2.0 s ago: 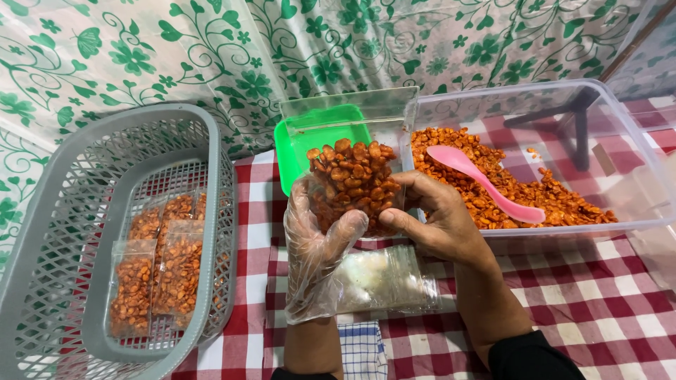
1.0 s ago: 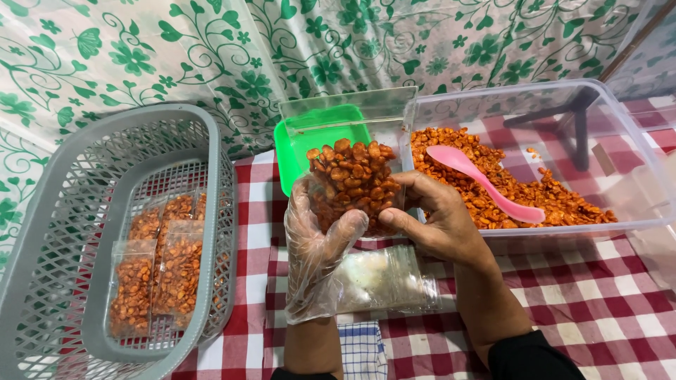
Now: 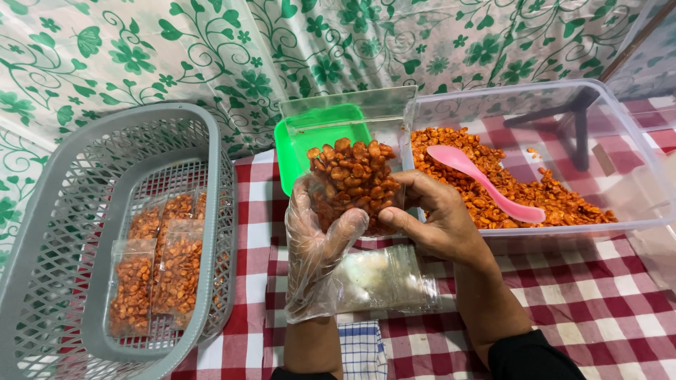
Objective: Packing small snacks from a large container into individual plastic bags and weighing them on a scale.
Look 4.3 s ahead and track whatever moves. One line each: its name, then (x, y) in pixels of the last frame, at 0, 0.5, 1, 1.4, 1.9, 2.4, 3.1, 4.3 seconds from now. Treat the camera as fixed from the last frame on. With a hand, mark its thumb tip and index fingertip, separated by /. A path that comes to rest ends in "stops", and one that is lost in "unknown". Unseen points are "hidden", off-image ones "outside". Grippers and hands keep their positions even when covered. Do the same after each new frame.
clear bag filled with orange snacks: (353, 171) (355, 169) (367, 166) (365, 170) (386, 180) (388, 179) (392, 184) (340, 182)
left hand: (375, 212)/(343, 184) (365, 207)/(341, 179) (368, 209)/(351, 174) (369, 204)/(346, 166) (377, 211)/(359, 175) (378, 214)/(353, 173) (386, 206)/(363, 182) (309, 210)/(282, 150)
right hand: (384, 213)/(381, 182) (390, 209)/(386, 182) (385, 204)/(383, 175) (389, 208)/(390, 185) (404, 191)/(402, 171) (396, 197)/(400, 169) (397, 200)/(401, 176) (359, 208)/(365, 173)

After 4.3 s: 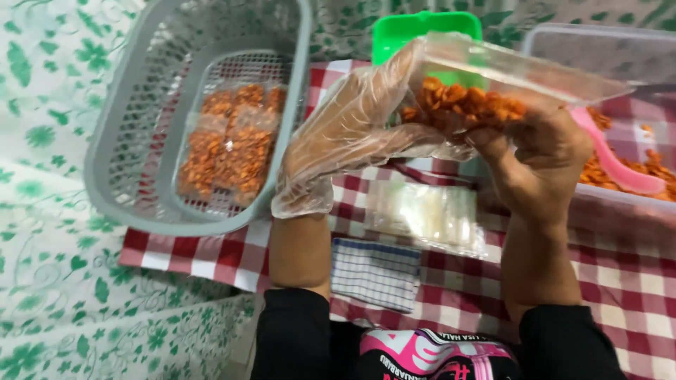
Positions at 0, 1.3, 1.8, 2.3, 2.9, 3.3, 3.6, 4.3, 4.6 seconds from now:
clear bag filled with orange snacks: (467, 100) (224, 68) (322, 81) stops
clear plastic zip bag: hidden hidden hidden hidden (458, 222) (470, 233) (496, 238) (578, 234) (590, 235)
left hand: (434, 119)/(430, 44) (200, 82)/(197, 79) (217, 74)/(207, 51) (378, 120)/(394, 71) (450, 252)/(482, 200) (460, 269)/(502, 184) (486, 282)/(518, 181) (557, 295)/(593, 170) (594, 295)/(617, 170)
right hand: (479, 133)/(499, 96) (249, 49)/(220, 21) (271, 105)/(255, 90) (451, 236)/(439, 201) (461, 254)/(456, 211) (459, 237)/(463, 229) (497, 250)/(490, 240) (593, 251)/(570, 222) (608, 254)/(579, 226)

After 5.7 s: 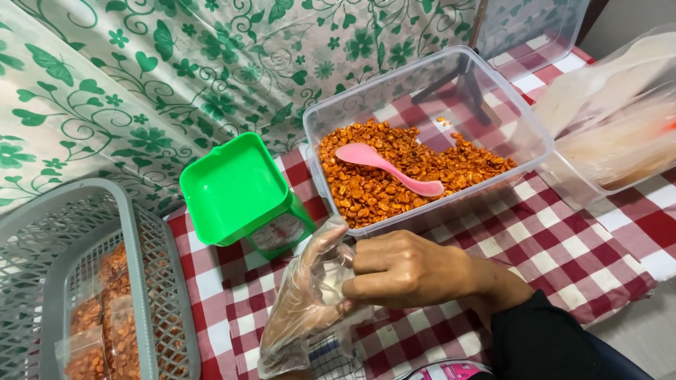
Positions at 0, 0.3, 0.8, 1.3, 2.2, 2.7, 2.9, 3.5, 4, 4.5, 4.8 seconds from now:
clear plastic zip bag: (338, 277) (337, 266) (340, 250) (342, 250) (337, 251) (331, 242) (330, 241) (337, 241) (337, 245) stops
pink plastic spoon: (388, 168) (388, 168) (385, 157) (439, 115) (439, 132) (435, 139) (426, 153) (387, 204) (379, 212) (457, 125) (439, 136)
left hand: (359, 288)/(340, 228) (357, 281)/(333, 226) (369, 261)/(335, 211) (369, 263)/(337, 209) (365, 262)/(330, 206) (362, 252)/(315, 197) (361, 249)/(312, 195) (368, 246)/(308, 194) (366, 243)/(310, 193) (365, 247)/(316, 195) (368, 251)/(317, 195)
right hand: (345, 298)/(355, 289) (358, 229)/(365, 208) (407, 183)/(392, 167) (436, 121)/(448, 119) (448, 134)/(444, 129) (454, 140)/(446, 136) (457, 153)/(444, 147) (412, 209)/(411, 203) (424, 213)/(419, 212) (469, 106)/(467, 110) (450, 126)/(462, 136)

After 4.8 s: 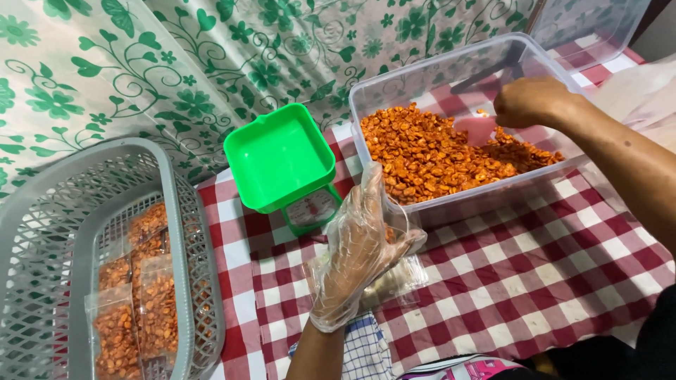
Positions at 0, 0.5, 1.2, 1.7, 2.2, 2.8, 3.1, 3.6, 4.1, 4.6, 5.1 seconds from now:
pink plastic spoon: (490, 125) (492, 124) (486, 112) (481, 112) (494, 121) (460, 169) (450, 179) (437, 190) (504, 99) (484, 123) (495, 113)
left hand: (424, 229)/(376, 167) (423, 231)/(379, 170) (423, 234)/(381, 169) (426, 231)/(382, 172) (415, 221)/(374, 169) (417, 221)/(372, 167) (417, 220)/(370, 166) (415, 216)/(372, 165) (413, 216)/(375, 167) (416, 223)/(377, 168) (414, 223)/(375, 166)
right hand: (504, 115)/(516, 127) (496, 122)/(503, 124) (500, 109)/(505, 117) (491, 112)/(495, 113) (515, 123)/(510, 121) (493, 172)/(483, 164) (488, 179)/(519, 199) (480, 193)/(485, 195) (527, 84)/(547, 111) (496, 115)/(496, 124) (516, 112)/(513, 111)

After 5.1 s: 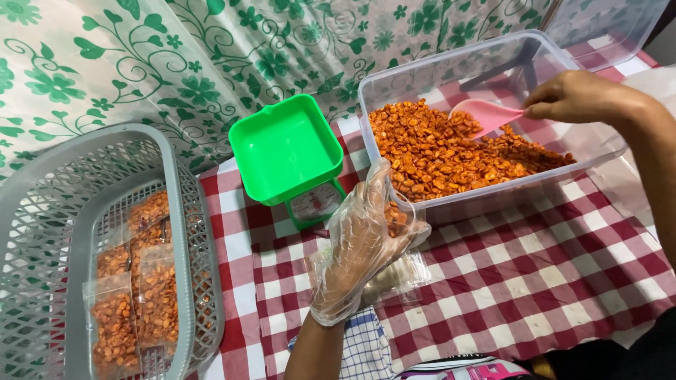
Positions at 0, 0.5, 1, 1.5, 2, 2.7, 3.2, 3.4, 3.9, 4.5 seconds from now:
clear plastic zip bag: (396, 215) (394, 214) (394, 218) (391, 213) (385, 208) (381, 210) (389, 216) stops
pink plastic spoon: (505, 114) (504, 125) (464, 174) (442, 193) (445, 192) (523, 111) (489, 118) (489, 116) (495, 115) (448, 187)
left hand: (420, 223)/(384, 164) (418, 221)/(381, 163) (404, 210)/(379, 161) (424, 219)/(385, 162) (412, 221)/(390, 166) (410, 217)/(381, 166) (421, 223)/(391, 169) (421, 224)/(391, 168) (416, 215)/(385, 163) (417, 213)/(379, 160)
right hand: (526, 113)/(523, 112) (536, 126)/(524, 124) (499, 172)/(524, 193) (503, 199)/(486, 191) (499, 215)/(483, 182) (537, 105)/(542, 99) (504, 113)/(516, 127) (499, 114)/(502, 115) (526, 116)/(516, 111) (502, 197)/(489, 187)

